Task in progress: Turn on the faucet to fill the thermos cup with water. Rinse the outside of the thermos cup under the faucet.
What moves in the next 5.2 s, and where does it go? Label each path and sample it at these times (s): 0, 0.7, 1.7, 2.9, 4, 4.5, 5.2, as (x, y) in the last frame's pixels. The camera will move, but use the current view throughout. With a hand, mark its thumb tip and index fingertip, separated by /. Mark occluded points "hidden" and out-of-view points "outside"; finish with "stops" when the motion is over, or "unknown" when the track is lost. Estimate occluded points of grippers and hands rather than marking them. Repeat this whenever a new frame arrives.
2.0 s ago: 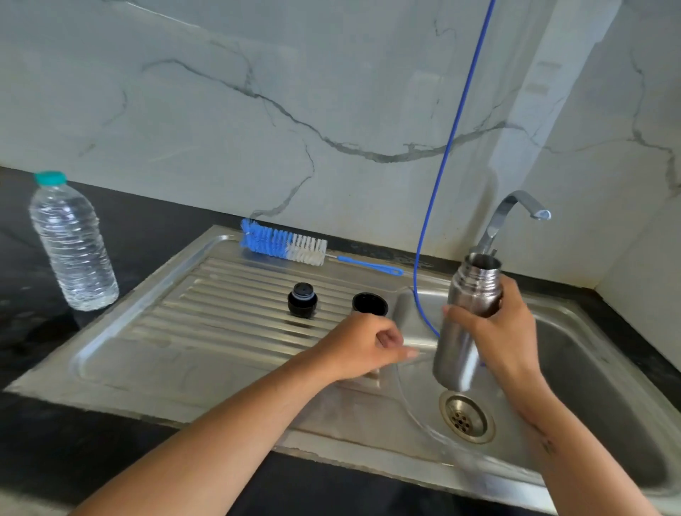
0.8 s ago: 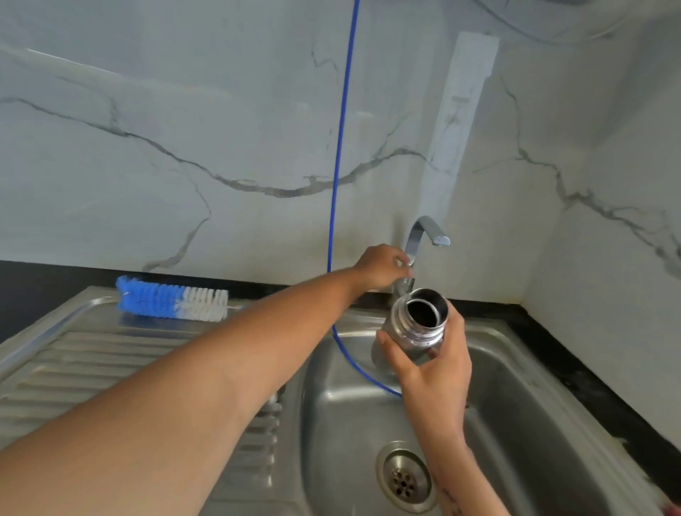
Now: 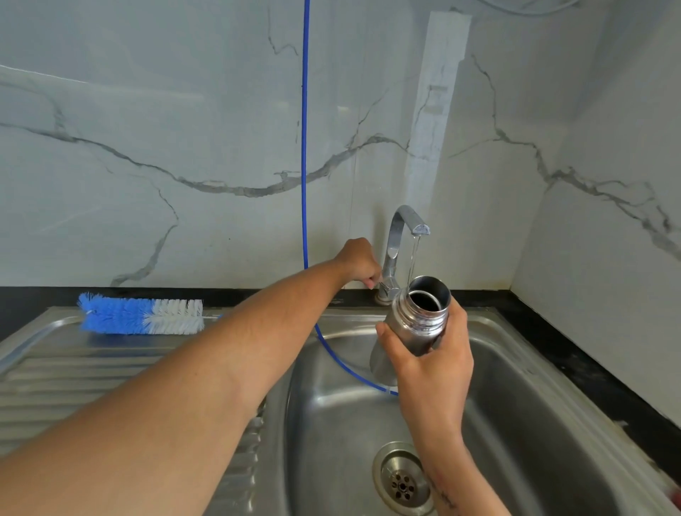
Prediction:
stainless steel thermos: (409, 329) (415, 349) (385, 361) (433, 339) (397, 355) (408, 353) (378, 337)
left hand: (373, 284)/(375, 280) (415, 252)/(423, 288) (380, 319)/(372, 326) (383, 334)/(389, 348) (366, 314)/(369, 330) (372, 312)/(375, 329) (337, 302)/(339, 308)
right hand: (379, 328)/(429, 290) (384, 334)/(439, 308) (376, 337)/(383, 324) (482, 318)/(504, 310) (388, 313)/(380, 336) (386, 308)/(379, 328) (429, 321)/(417, 348)

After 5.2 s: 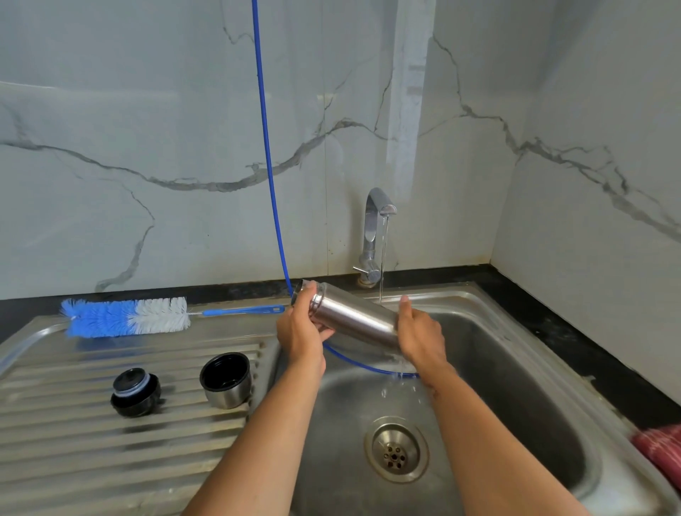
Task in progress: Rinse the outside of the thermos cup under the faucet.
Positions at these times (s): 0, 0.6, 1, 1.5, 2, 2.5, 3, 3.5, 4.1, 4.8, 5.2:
stainless steel thermos: (358, 318) (367, 311) (372, 320) (368, 317) (368, 317) (373, 306) (385, 325) (383, 322) (370, 302) (371, 313) (371, 318)
left hand: (314, 287)/(317, 293) (316, 289)/(323, 302) (324, 295)/(327, 308) (322, 291)/(324, 304) (320, 290)/(322, 300) (316, 288)/(326, 300) (340, 291)/(342, 303) (336, 289)/(340, 302) (312, 284)/(325, 298) (331, 291)/(338, 296) (333, 291)/(339, 297)
right hand: (407, 298)/(397, 325) (425, 300)/(414, 310) (382, 298)/(378, 314) (395, 296)/(390, 315) (394, 295)/(390, 317) (428, 290)/(423, 289) (363, 294)/(353, 297) (376, 289)/(371, 305) (419, 291)/(416, 288) (401, 293)/(393, 311) (391, 292)/(384, 318)

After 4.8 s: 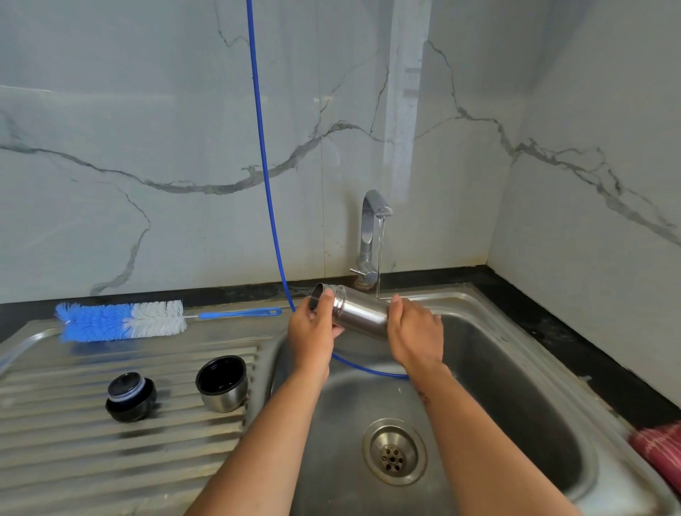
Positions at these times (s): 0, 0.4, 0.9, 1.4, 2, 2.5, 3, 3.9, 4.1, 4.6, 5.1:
stainless steel thermos: (368, 315) (368, 320) (364, 313) (364, 311) (368, 318) (376, 324) (361, 311) (362, 301) (374, 301) (405, 299) (403, 295)
left hand: (328, 293)/(335, 298) (329, 293)/(336, 300) (319, 292)/(325, 299) (317, 289)/(324, 303) (329, 292)/(335, 305) (340, 290)/(344, 309) (303, 296)/(314, 307) (298, 303)/(311, 312) (316, 308)/(329, 317) (352, 318)/(360, 325) (346, 310)/(352, 320)
right hand: (397, 295)/(390, 313) (388, 294)/(381, 320) (404, 296)/(402, 307) (408, 298)/(410, 300) (391, 295)/(383, 310) (377, 291)/(369, 316) (408, 286)/(408, 297) (399, 280)/(410, 282) (403, 277)/(428, 275) (419, 272)/(443, 274) (404, 277)/(428, 278)

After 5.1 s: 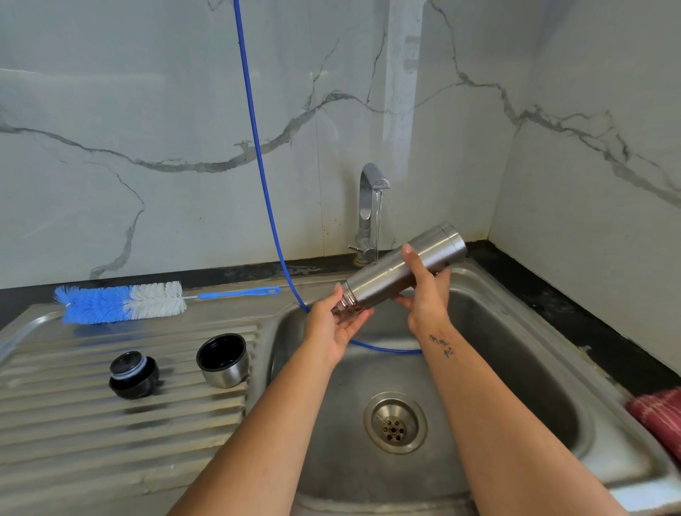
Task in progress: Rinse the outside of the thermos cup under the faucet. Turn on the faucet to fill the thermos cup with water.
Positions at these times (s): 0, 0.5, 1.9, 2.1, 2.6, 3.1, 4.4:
stainless steel thermos: (402, 270) (384, 276) (387, 314) (388, 314) (384, 313) (369, 311) (342, 318)
left hand: (345, 287)/(351, 297) (332, 300)/(341, 302) (326, 230)/(346, 251) (318, 225)/(343, 251) (343, 206)/(370, 233) (362, 327)/(345, 288) (364, 358)/(338, 318)
right hand: (403, 252)/(428, 252) (380, 262)/(405, 257) (369, 294)/(395, 278) (369, 294)/(395, 278) (366, 294)/(392, 278) (350, 292)/(381, 272) (315, 310)/(351, 276)

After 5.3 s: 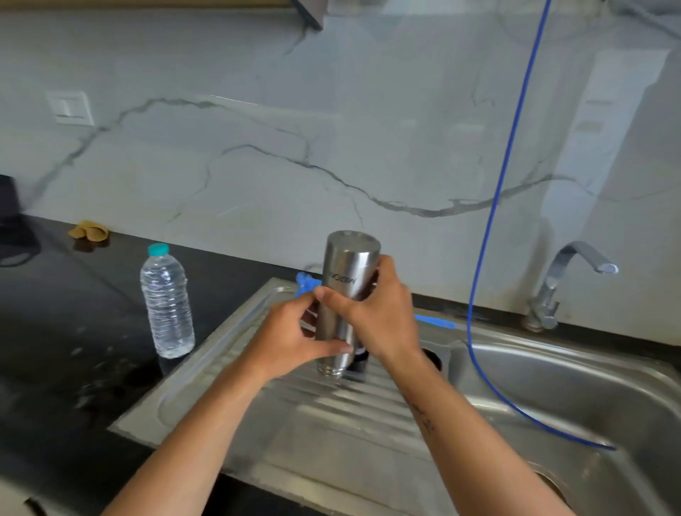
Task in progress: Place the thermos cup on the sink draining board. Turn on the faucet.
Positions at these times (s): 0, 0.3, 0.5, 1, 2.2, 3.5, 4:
stainless steel thermos: (344, 301) (282, 287) (277, 291) (267, 291) stops
left hand: (346, 345)/(332, 306) (290, 327)/(275, 295) (285, 325)/(271, 295) (276, 327)/(260, 300) (306, 323)/(283, 310) (468, 348)/(462, 334) (460, 359)/(447, 334)
right hand: (313, 290)/(352, 268) (255, 282)/(290, 259) (249, 281)/(284, 261) (244, 285)/(275, 267) (360, 293)/(372, 290) (545, 309)/(550, 309) (546, 311)/(543, 303)

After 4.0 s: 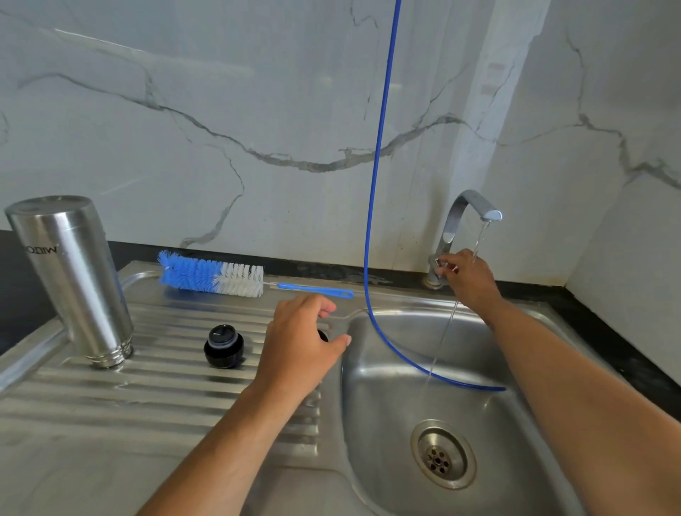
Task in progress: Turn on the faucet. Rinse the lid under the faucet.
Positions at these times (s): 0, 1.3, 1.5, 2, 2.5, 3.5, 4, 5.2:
steel cup lid with black interior: (321, 339) (316, 331) (321, 327) (349, 333) (432, 328) (448, 316) (433, 320) (439, 325)
blue and white bottle brush: (249, 281) (247, 282) (246, 275) (485, 187) (589, 227) (591, 226) (579, 224) (571, 232)
left hand: (348, 336)/(334, 309) (320, 344)/(308, 312) (328, 345)/(318, 318) (370, 357)/(360, 316) (456, 317)/(440, 324) (459, 293)/(461, 317) (468, 334)/(442, 313) (477, 338)/(447, 320)
right hand: (444, 268)/(442, 260) (317, 294)/(319, 289) (322, 289)/(324, 291) (489, 293)/(473, 298) (552, 313)/(532, 316) (547, 311)/(535, 313) (544, 308)/(531, 313) (538, 311)/(523, 311)

